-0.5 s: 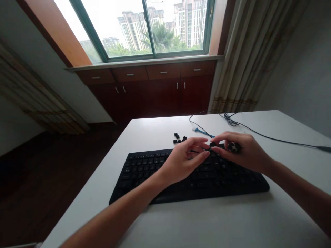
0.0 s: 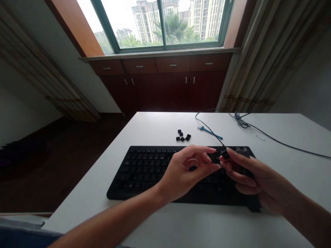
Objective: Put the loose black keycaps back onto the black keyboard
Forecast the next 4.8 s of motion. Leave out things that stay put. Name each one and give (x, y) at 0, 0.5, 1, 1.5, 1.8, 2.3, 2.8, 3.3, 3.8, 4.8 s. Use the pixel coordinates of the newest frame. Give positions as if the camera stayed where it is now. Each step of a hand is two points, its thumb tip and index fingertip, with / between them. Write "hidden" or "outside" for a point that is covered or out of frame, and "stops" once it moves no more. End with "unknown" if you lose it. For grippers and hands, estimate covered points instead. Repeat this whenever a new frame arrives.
black keycap: (224, 154) (217, 168) (214, 175) (210, 183) (210, 187) (212, 187) stops
black and metal keycap puller: (247, 176) (242, 181) (242, 170) (234, 175) (235, 179) (236, 178) (238, 174) (238, 172) stops
left hand: (217, 172)/(216, 152) (218, 178)/(215, 166) (217, 187)/(210, 172) (209, 197)/(206, 180) (207, 203)/(206, 184) (208, 201)/(208, 185) (210, 199)/(210, 184) (212, 198)/(209, 182) (214, 202)/(210, 185) (214, 204)/(210, 186)
right hand: (227, 151)/(225, 168) (222, 160)/(222, 181) (219, 178)/(212, 176) (215, 189)/(212, 186) (217, 193)/(211, 189) (216, 190)/(212, 192) (220, 192)/(215, 189) (219, 188)/(214, 184) (219, 190)/(215, 188) (217, 184)/(215, 186)

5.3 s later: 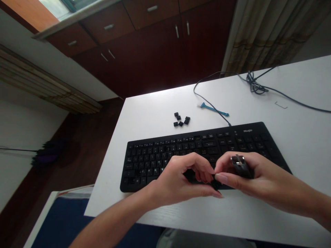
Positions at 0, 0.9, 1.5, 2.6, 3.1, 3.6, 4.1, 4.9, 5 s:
black keycap: (216, 183) (213, 183) (212, 182) (214, 169) (214, 170) (214, 169) (220, 169) (242, 142) (266, 128)
black and metal keycap puller: (242, 167) (244, 168) (242, 174) (249, 171) (250, 172) (250, 173) (260, 183) (289, 165) (327, 151)
left hand: (223, 205)/(211, 177) (220, 201)/(210, 179) (223, 206)/(201, 182) (207, 166)/(208, 173) (208, 167)/(208, 173) (209, 168)/(209, 170) (213, 173)/(215, 169) (214, 177)/(226, 174) (218, 190)/(227, 179)
right hand: (217, 183)/(217, 182) (221, 187)/(212, 175) (216, 192)/(209, 181) (216, 182)/(213, 168) (218, 183)/(214, 170) (217, 182)/(213, 168) (224, 180)/(222, 169) (245, 153)/(242, 137) (264, 141)/(269, 123)

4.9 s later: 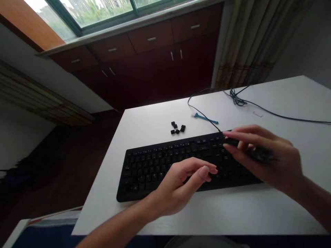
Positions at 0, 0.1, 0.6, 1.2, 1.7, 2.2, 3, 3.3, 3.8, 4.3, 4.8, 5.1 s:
black keycap: (228, 141) (243, 129) hidden hidden hidden hidden hidden hidden hidden hidden hidden hidden
black and metal keycap puller: (260, 154) (281, 141) (247, 180) (252, 182) (251, 183) (251, 185) (251, 183) (251, 185) (253, 183) (252, 183) (253, 185) (256, 180)
left hand: (208, 172)/(218, 170) (213, 184)/(219, 175) (215, 198)/(220, 192) (215, 206)/(222, 194) (213, 207)/(218, 196) stops
right hand: (231, 150)/(226, 136) (243, 139)/(244, 124) (239, 173)/(229, 169) (242, 171)/(226, 166) (243, 173)/(226, 168) (248, 172)/(227, 170) (241, 173)/(225, 169) (241, 175)/(225, 170) (241, 173)/(227, 171) (240, 173)/(226, 171) (240, 175)/(226, 171) (250, 158)/(269, 184)

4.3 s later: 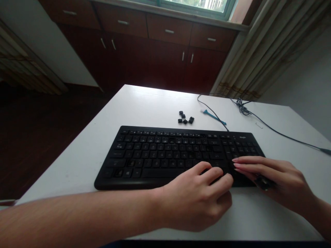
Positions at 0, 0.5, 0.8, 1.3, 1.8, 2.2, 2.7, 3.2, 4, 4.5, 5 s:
black and metal keycap puller: (264, 183) (265, 184) (277, 177) (313, 156) (308, 146) (236, 127) (199, 121) (212, 124) (230, 131) (230, 132) (234, 129)
black keycap: (191, 121) (191, 121) (191, 121) (191, 121) (191, 121) (191, 121) (190, 122) (200, 123) (213, 118) (211, 118) (214, 116)
black keycap: (180, 121) (180, 121) (180, 121) (180, 121) (180, 121) (180, 121) (180, 122) (171, 107) (164, 112) (172, 121) (175, 140)
left hand: (224, 204)/(225, 193) (224, 204)/(226, 193) (223, 204)/(225, 194) (228, 213)/(228, 204) (227, 213)/(227, 203) (228, 189)/(226, 179) (180, 126)/(181, 122) (169, 104)/(172, 106) (158, 108)/(166, 109) (169, 124)/(175, 117) (177, 149)/(180, 137)
right hand: (248, 172)/(237, 168) (248, 175)/(237, 168) (288, 148)/(302, 178) (260, 144)/(276, 175) (267, 136)/(283, 168) (217, 126)/(217, 129) (192, 123)/(190, 121) (202, 125)/(200, 122) (219, 114)/(209, 115) (219, 114)/(206, 114) (219, 111)/(209, 112)

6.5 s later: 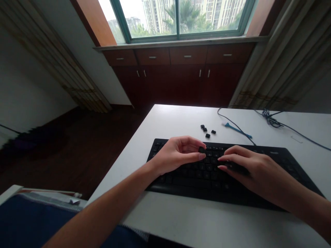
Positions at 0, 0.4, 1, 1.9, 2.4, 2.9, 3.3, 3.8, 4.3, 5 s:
black and metal keycap puller: (239, 168) (236, 166) (236, 165) (242, 171) (236, 175) (239, 173) (238, 175) stops
right hand: (225, 171)/(219, 162) (221, 171)/(220, 162) (222, 167)/(221, 161) (227, 174)/(221, 168) (227, 175)/(219, 170) (227, 175)/(221, 171) (228, 176)/(221, 172) (227, 176)/(221, 173) (227, 175)/(219, 169) (228, 175)/(219, 171)

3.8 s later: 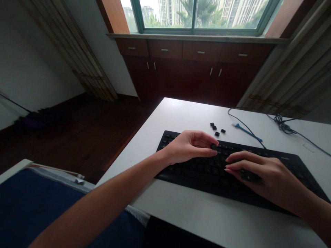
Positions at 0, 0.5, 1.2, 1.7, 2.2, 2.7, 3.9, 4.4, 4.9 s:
black and metal keycap puller: (249, 176) (251, 174) (249, 176) (256, 167) (266, 152) (261, 154) (254, 157) (272, 166) (273, 175)
black keycap: (214, 147) (214, 147) (214, 147) (212, 142) (210, 138) (215, 143) (221, 145) (245, 154) hidden
left hand: (218, 156)/(220, 145) (218, 156)/(220, 145) (218, 156)/(219, 146) (216, 149)/(216, 139) (215, 145)/(214, 135) (218, 153)/(217, 140) (217, 144)/(225, 145) (218, 144)/(218, 147) (215, 161)/(210, 160)
right hand: (236, 174)/(230, 170) (236, 173)/(229, 166) (237, 173)/(228, 168) (262, 135)/(284, 168) (244, 139)/(257, 170) (235, 146)/(232, 145) (230, 155)/(221, 142) (253, 164)/(243, 155) (258, 171)/(248, 162)

